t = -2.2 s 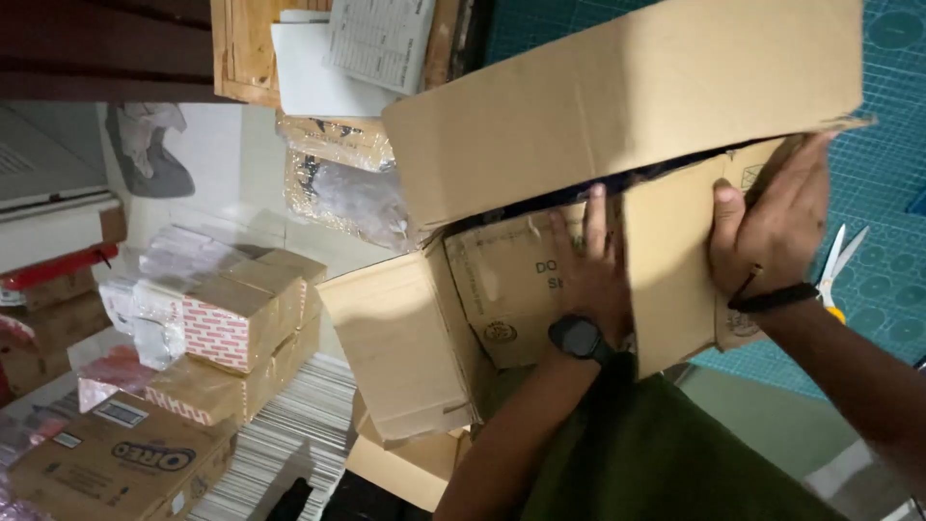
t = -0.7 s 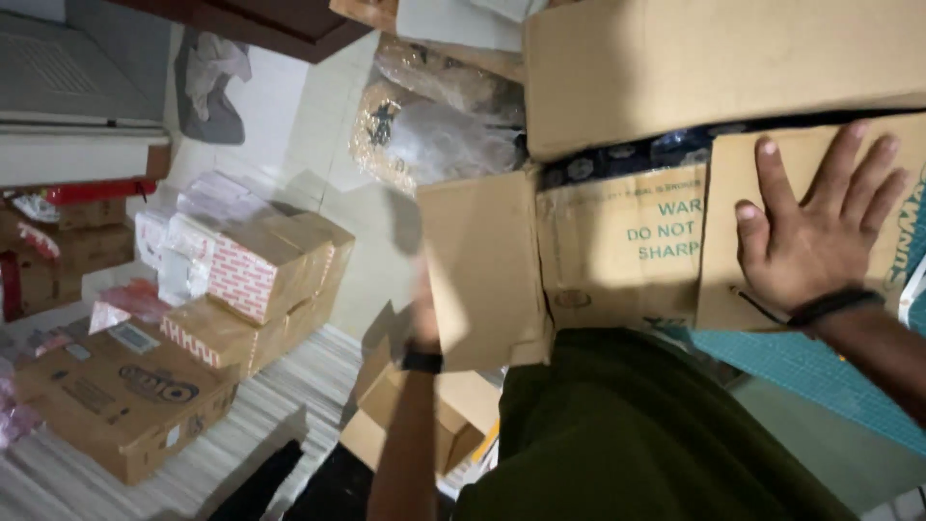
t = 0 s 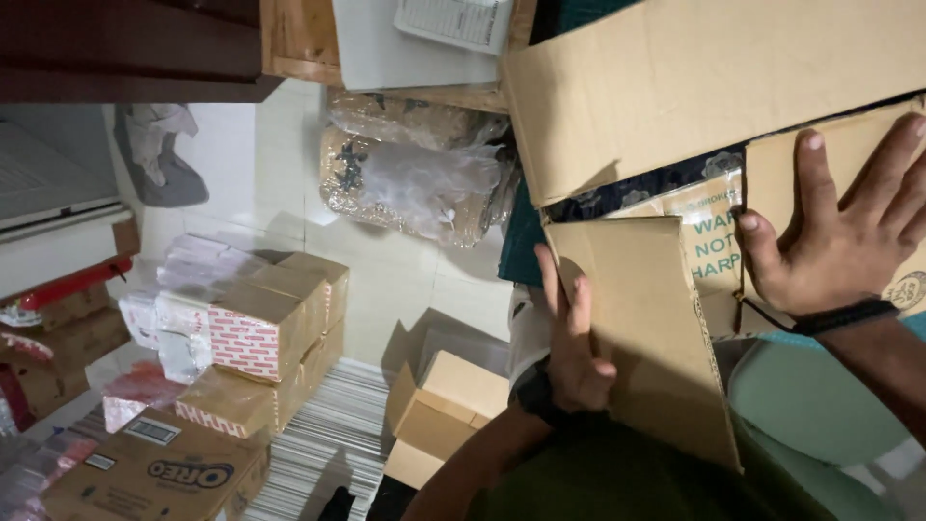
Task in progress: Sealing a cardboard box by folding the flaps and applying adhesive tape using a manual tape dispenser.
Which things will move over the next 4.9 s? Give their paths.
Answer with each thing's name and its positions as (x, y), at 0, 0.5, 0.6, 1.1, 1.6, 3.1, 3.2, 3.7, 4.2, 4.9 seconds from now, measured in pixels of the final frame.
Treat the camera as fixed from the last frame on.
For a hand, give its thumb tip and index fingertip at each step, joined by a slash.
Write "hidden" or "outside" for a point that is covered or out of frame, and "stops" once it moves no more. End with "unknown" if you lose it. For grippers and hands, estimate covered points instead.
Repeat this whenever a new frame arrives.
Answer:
brown cardboard box with green print: (723, 217) (737, 220) (738, 222) (737, 198) (759, 181) (772, 168) (765, 164) (744, 155) (758, 179) (760, 252)
left hand: (594, 368)/(573, 276) (576, 355)/(559, 282) (577, 358)/(560, 283) (715, 332)/(670, 250) (744, 310)/(722, 237) (747, 311)/(770, 257) (752, 307)/(779, 255) (771, 278)/(806, 238) (756, 278)/(810, 245) (755, 261)/(804, 229)
right hand: (740, 217)/(811, 129) (675, 278)/(810, 141) (677, 264)/(810, 138) (811, 145)/(824, 128) (782, 204)/(817, 137) (784, 237)/(790, 173) (781, 238)/(776, 176) (788, 220)/(756, 184) (849, 181)/(828, 147) (742, 107)/(769, 167)

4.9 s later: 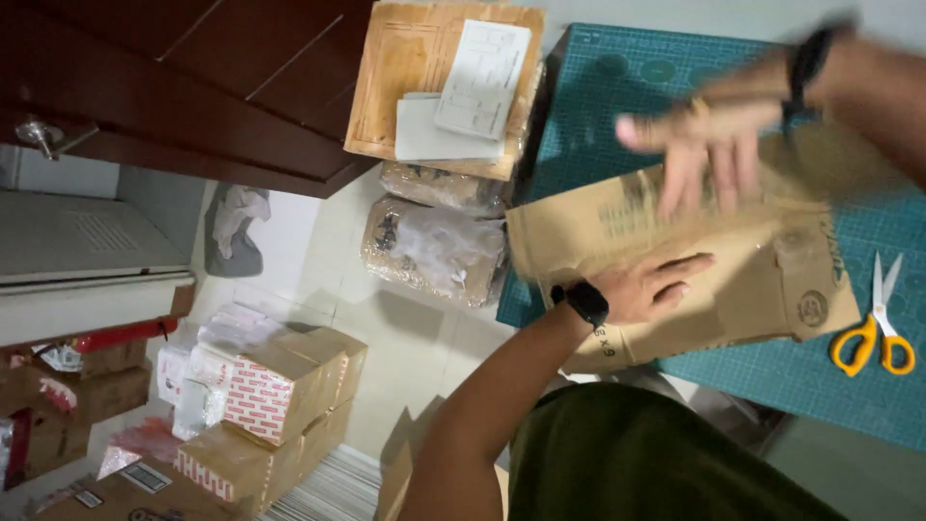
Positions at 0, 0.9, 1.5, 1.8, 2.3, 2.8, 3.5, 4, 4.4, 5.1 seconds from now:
brown cardboard box with green print: (673, 260) (701, 256) (708, 251) (703, 251) (699, 258) (693, 267) (685, 260) (692, 262) (683, 251) (683, 247)
left hand: (685, 283)/(712, 254) (684, 287)/(674, 262) (713, 290)/(681, 287) (756, 313)/(694, 310) (711, 318)/(688, 303) (617, 203)/(605, 200) (685, 273)/(654, 194) (667, 324)/(665, 276) (667, 330)/(664, 287) (667, 326)/(662, 273)
right hand: (615, 141)/(661, 194) (613, 203)/(600, 195) (611, 210)/(608, 190) (611, 211)/(610, 186) (610, 214)/(619, 190) (677, 161)/(676, 157) (710, 187)/(701, 167) (723, 363)/(716, 268) (704, 339)/(711, 273) (716, 332)/(711, 271)

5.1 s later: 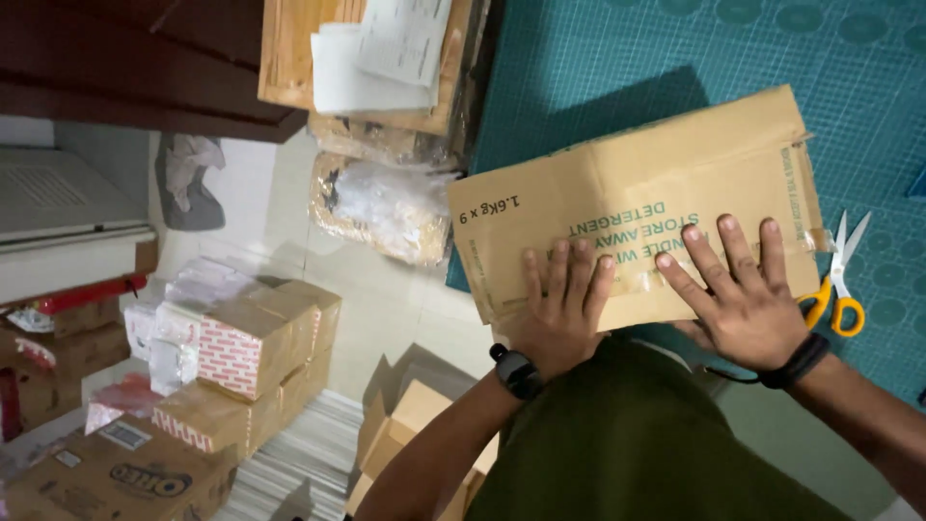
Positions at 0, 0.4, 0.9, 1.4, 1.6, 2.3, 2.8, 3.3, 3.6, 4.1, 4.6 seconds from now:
brown cardboard box with green print: (634, 224) (634, 169) (630, 150) (631, 135) (635, 139) (642, 218) (637, 233) (643, 228) (650, 232) (647, 219) (626, 248)
left hand: (611, 311)/(607, 256) (606, 237)/(584, 134) (589, 158)/(555, 92) (599, 153)/(541, 92) (605, 181)/(545, 120) (612, 320)/(591, 293) (605, 329)/(591, 297) (603, 313)/(590, 289) (577, 332)/(584, 301) (489, 355)/(480, 331) (449, 389)/(443, 320)
right hand: (661, 318)/(662, 253) (657, 228)/(644, 121) (629, 151)/(628, 53) (611, 158)/(649, 48) (616, 187)/(657, 76) (658, 327)/(687, 265) (655, 326)/(681, 272) (656, 335)/(682, 255) (705, 341)/(698, 274) (697, 377)/(688, 336) (647, 352)/(726, 350)

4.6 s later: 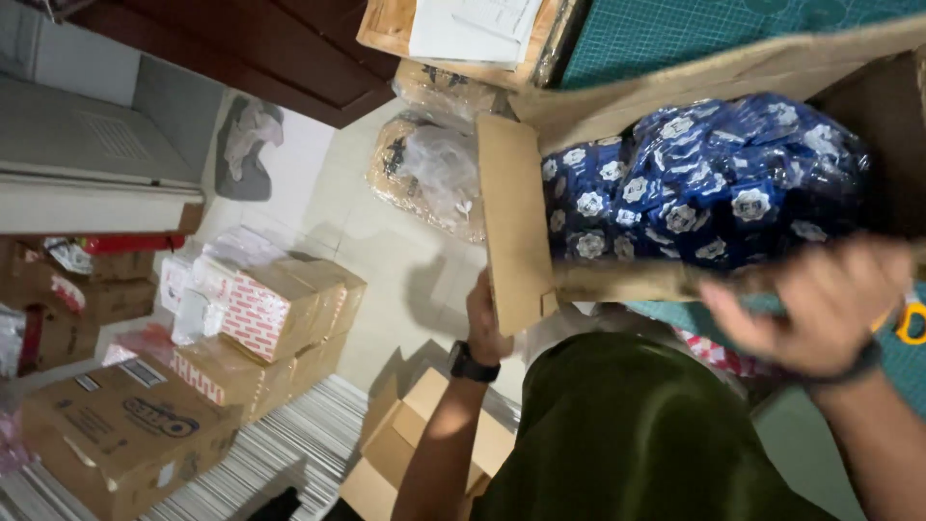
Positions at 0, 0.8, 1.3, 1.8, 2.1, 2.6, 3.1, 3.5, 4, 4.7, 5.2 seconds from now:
brown cardboard box with green print: (702, 181) (724, 233) (710, 243) (732, 213) (711, 192) (700, 207) (688, 180) (705, 180) (692, 178) (702, 165) (691, 152)
left hand: (502, 310)/(502, 253) (596, 230)/(645, 188) (680, 205)/(702, 156) (682, 198)/(713, 149) (674, 204)/(674, 172) (656, 208)/(690, 188) (667, 219)/(694, 187) (634, 180)/(669, 149) (564, 160)/(610, 131) (688, 178)/(720, 141) (679, 172)/(714, 144)
right hand: (708, 291)/(791, 295) (712, 449)/(743, 398) (705, 487)/(739, 400) (857, 284)/(858, 219) (747, 205)/(735, 133) (780, 233)/(740, 213) (756, 241)/(805, 233) (710, 169)/(761, 156) (699, 167)/(733, 178) (720, 131)/(739, 130) (710, 36)/outside

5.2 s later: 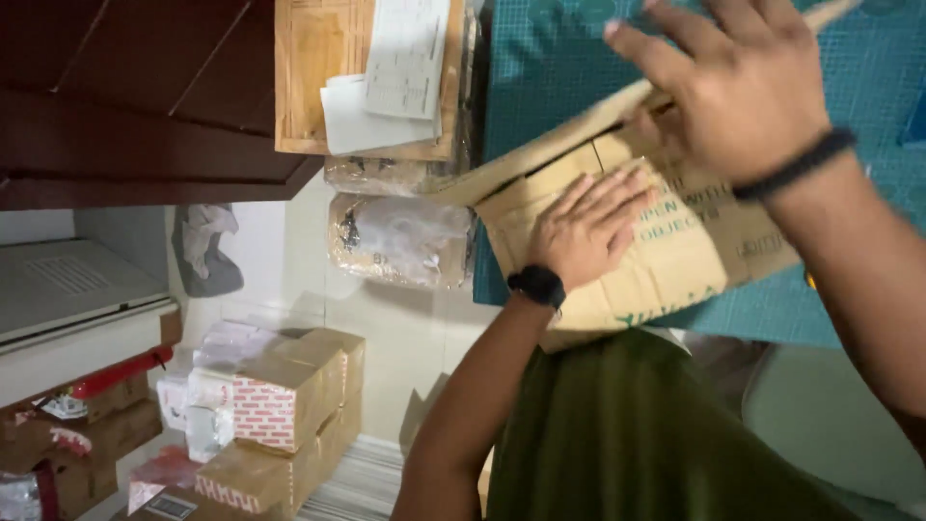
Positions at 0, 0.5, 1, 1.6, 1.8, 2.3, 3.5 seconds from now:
brown cardboard box with green print: (637, 210) (660, 221) (666, 209) (667, 216) (670, 219) (666, 204) (661, 211)
left hand: (631, 215)/(656, 187) (647, 252)/(635, 224) (678, 292)/(657, 258) (651, 284)/(648, 297) (670, 314)/(661, 305) (671, 299)/(635, 257) (702, 319)/(657, 257)
right hand: (621, 118)/(629, 48) (685, 253)/(669, 218) (688, 250)/(667, 224) (702, 267)/(679, 235) (694, 268)/(682, 234) (691, 255)/(689, 239) (800, 273)/(791, 252)

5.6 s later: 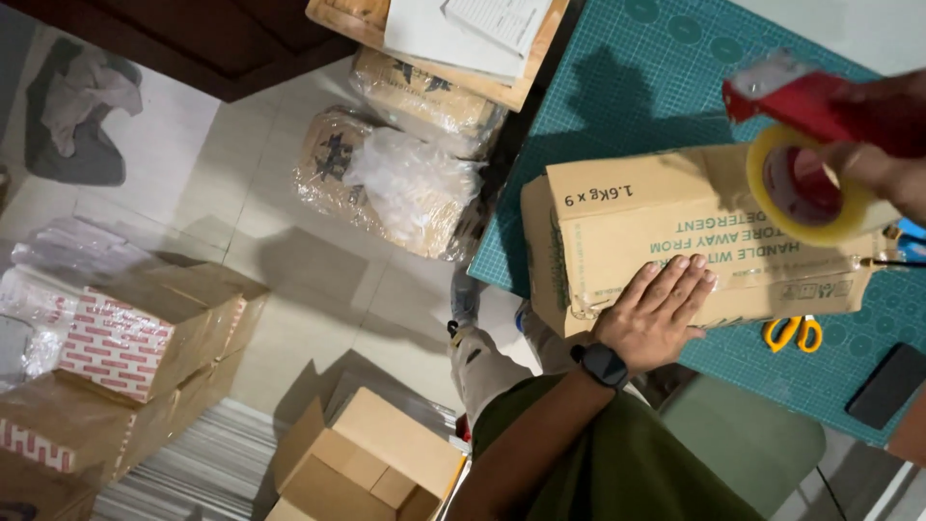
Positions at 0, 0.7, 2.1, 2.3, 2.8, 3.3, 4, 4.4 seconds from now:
brown cardboard box with green print: (694, 239) (706, 229) (712, 229) (711, 237) (721, 244) stops
red tape dispenser with tape roll: (813, 142) (774, 255) (740, 254) (757, 310) (754, 317) (767, 316) (743, 320) (752, 329)
left hand: (717, 332)/(711, 278) (708, 329)/(705, 280) (709, 335)/(694, 282) (706, 331)/(694, 281) (676, 328)/(697, 281) (799, 133)/(720, 189) (672, 332)/(699, 276) (697, 340)/(695, 270)
right hand: (823, 155)/(844, 95) (783, 273)/(806, 224) (761, 285)/(772, 225) (765, 336)/(770, 287) (759, 362)/(780, 307) (773, 361)/(788, 342) (737, 364)/(774, 311) (746, 384)/(773, 326)

